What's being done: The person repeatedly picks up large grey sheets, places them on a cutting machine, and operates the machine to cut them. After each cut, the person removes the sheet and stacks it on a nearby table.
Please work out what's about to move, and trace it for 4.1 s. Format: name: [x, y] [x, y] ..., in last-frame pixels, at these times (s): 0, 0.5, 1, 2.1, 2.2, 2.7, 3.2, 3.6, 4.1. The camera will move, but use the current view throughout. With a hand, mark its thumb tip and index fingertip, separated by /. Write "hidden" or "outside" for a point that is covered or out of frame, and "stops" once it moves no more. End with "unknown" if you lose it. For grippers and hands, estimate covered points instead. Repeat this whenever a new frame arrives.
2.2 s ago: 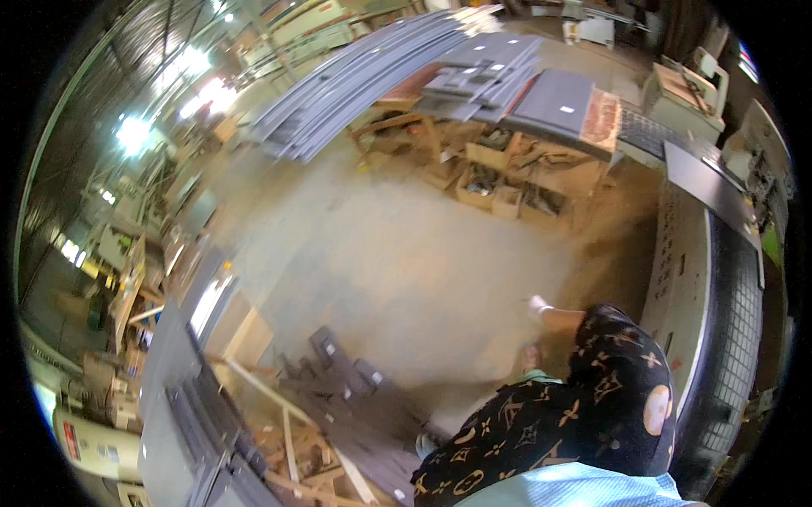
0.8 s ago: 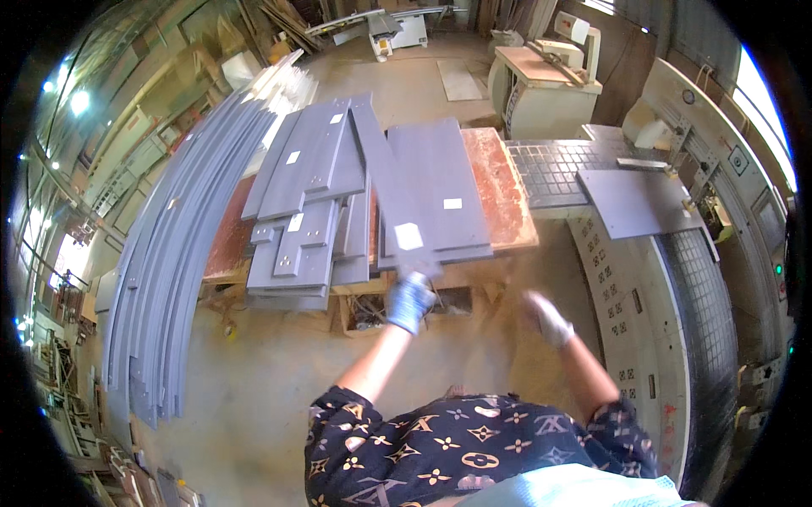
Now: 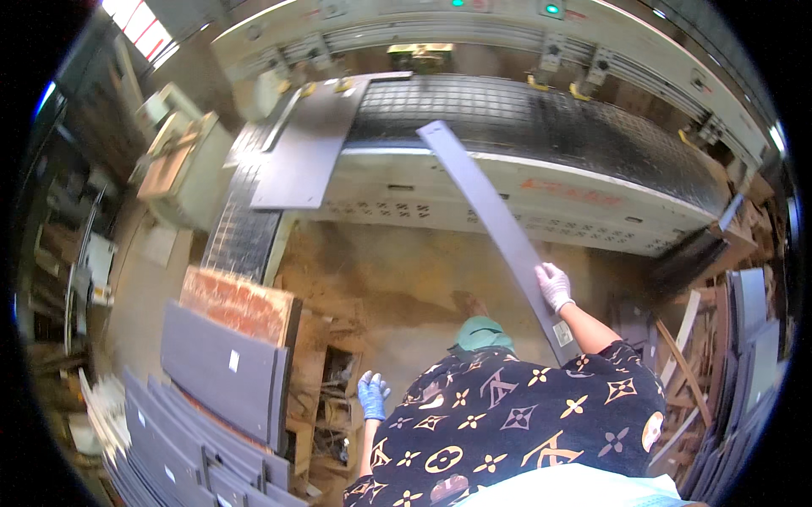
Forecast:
long narrow grey strip: [501, 228] [559, 192] [544, 160] [552, 158] stops
wide grey panel: [308, 143] [308, 143] [308, 143] [308, 143] [308, 143] [308, 143] [308, 143] [270, 198] [273, 199]
left hand: [377, 377]/[370, 372] [374, 350]/[368, 345] [363, 357]/[358, 356] [356, 382]/[348, 385] [345, 378]/[338, 381] [263, 374]/[263, 373] [223, 297]/[226, 297] [222, 271]/[223, 277] [220, 268]/[229, 269]
right hand: [536, 268]/[539, 265] [569, 218]/[569, 227] [561, 187]/[563, 201] [475, 129]/[472, 122] [456, 179]/[452, 169] [370, 306]/[374, 300] [350, 304]/[360, 302] [340, 256]/[350, 258] [289, 246]/[296, 247]

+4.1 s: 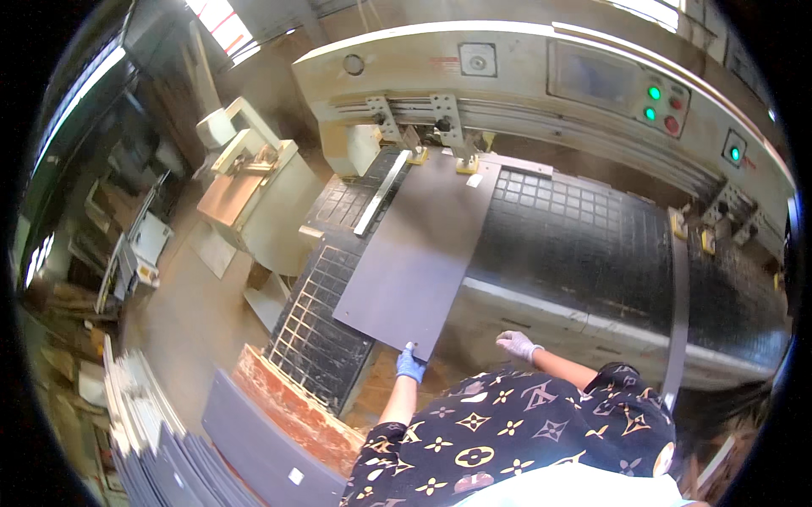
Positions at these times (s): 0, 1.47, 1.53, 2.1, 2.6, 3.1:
wide grey panel: [419, 251] [413, 296] [415, 295] [419, 298] [422, 278] [482, 262]
slim grey strip with drilled holes: [511, 162] [511, 162] [511, 162] [491, 172] [459, 266] [535, 246]
left hand: [408, 343]/[413, 342] [364, 438]/[367, 446] [366, 439]/[369, 447] [389, 447]/[392, 450] [437, 380]/[435, 379] [428, 365]/[442, 358]
right hand: [498, 343]/[498, 341] [507, 202]/[505, 192] [505, 196]/[504, 184] [518, 185]/[524, 173] [496, 308]/[504, 294] [565, 274]/[552, 266]

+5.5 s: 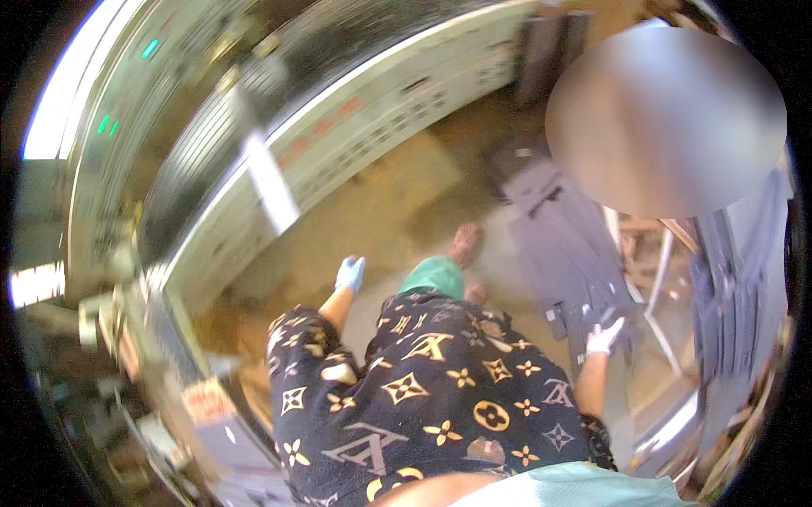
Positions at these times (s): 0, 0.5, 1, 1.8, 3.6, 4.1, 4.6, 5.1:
long narrow grey strip: [258, 158] [267, 130] [353, 224] [320, 89] hidden hidden hidden hidden
wide grey panel: [244, 431] [244, 431] [244, 431] [244, 431] [244, 431] outside outside [207, 482]
left hand: [358, 263]/[356, 263] [298, 219]/[302, 222] [349, 380]/[345, 367] [273, 320]/[274, 311] [268, 334]/[270, 333] [297, 492]/[308, 502] [309, 504]/outside [320, 455]/[318, 460]
right hand: [612, 321]/[604, 313] [472, 233]/[466, 227] [395, 218]/[358, 198] [381, 141]/[386, 100] outside [206, 168]/[201, 166] [261, 294]/[255, 290] [217, 444]/[221, 433]

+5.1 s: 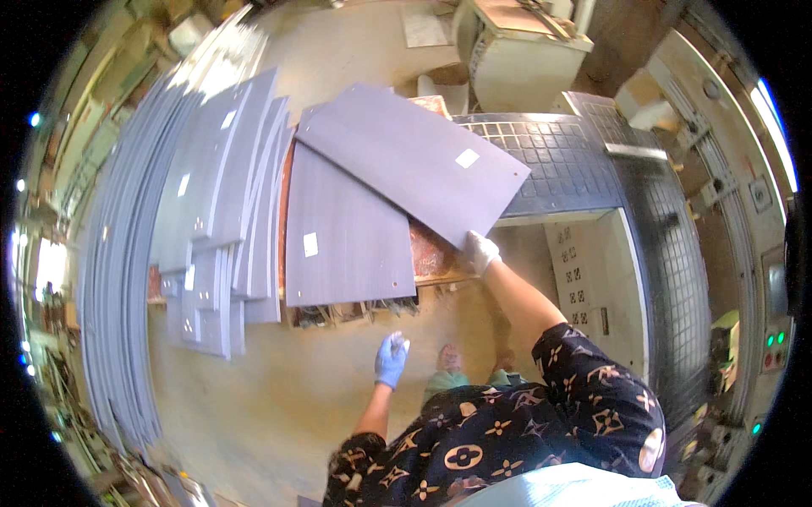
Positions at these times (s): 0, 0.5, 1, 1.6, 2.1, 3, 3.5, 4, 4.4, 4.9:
long narrow grey strip: hidden [684, 432] [684, 432] [684, 432] [684, 432] [684, 432] [684, 432] [708, 353] [639, 399] [629, 448]
wide grey panel: [412, 158] [476, 208] [588, 210] [604, 200] [615, 201] [587, 96] stops
left hand: [407, 344]/[399, 334] [434, 261]/[446, 262] [583, 257]/[578, 255] [569, 243]/[556, 235] [579, 242]/[561, 231] [548, 274]/[544, 265] [586, 301]/[583, 302] [618, 312]/[621, 312] [605, 310]/[606, 314] [573, 300]/[572, 298]
right hand: [468, 231]/[469, 236] [576, 279]/[572, 279] [677, 239]/[680, 240] [656, 231]/[668, 228] [676, 225]/[679, 223] [676, 347]/[686, 342] [607, 481]/[600, 472] [645, 392]/[640, 393] [579, 416]/[561, 415] [596, 476]/[587, 472]

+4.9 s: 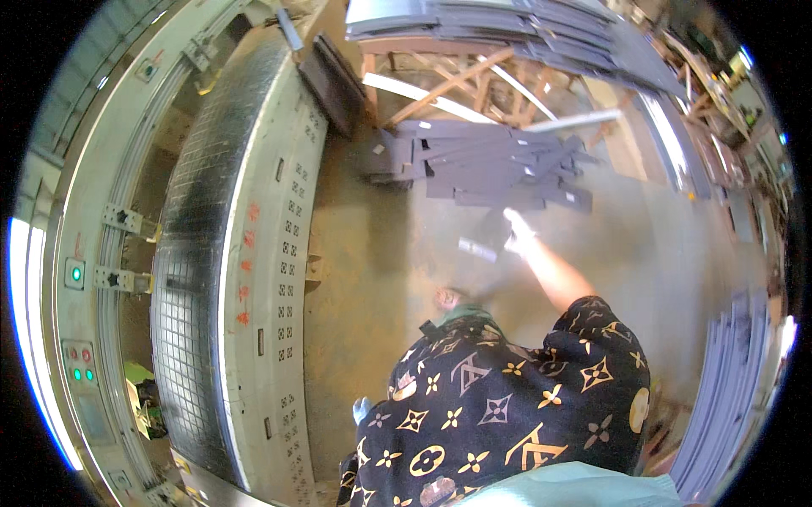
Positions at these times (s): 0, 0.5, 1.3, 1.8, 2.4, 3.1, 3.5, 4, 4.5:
short narrow grey strip: hidden outside outside outside outside [136, 367] [113, 343] [77, 358] [77, 358]
left hand: [369, 394]/[365, 393] [372, 427]/[375, 427] outside outside outside [279, 449]/[279, 453] [318, 458]/[324, 461] [285, 449]/[290, 451] [284, 439]/[291, 440]
right hand: [508, 207]/[501, 215] [341, 288]/[346, 291] [329, 409]/[329, 404] [326, 408]/[324, 405] [334, 499]/[325, 490] [178, 351]/[162, 328] [151, 333]/[142, 314] [57, 319]/[53, 315] [85, 342]/[80, 339]

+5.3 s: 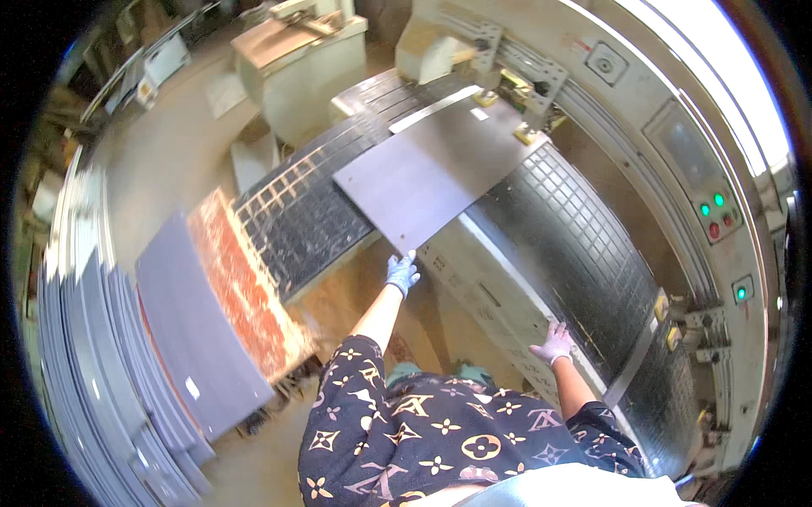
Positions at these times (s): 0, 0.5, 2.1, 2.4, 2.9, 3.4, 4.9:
wide grey panel: [434, 169] [443, 183] [461, 261] [463, 246] [448, 205] [459, 185] [482, 189]
left hand: [413, 252]/[401, 254] [408, 258]/[413, 262] [406, 390]/[392, 386] [367, 319]/[368, 319] [415, 289]/[411, 293] [421, 257]/[414, 264] [456, 174]/[451, 153]
right hand: [532, 350]/[555, 323] [550, 338]/[571, 320] [517, 354]/[522, 354] [494, 335]/[493, 338] [482, 243]/[503, 225] [490, 205]/[511, 188] [598, 213]/[606, 206]

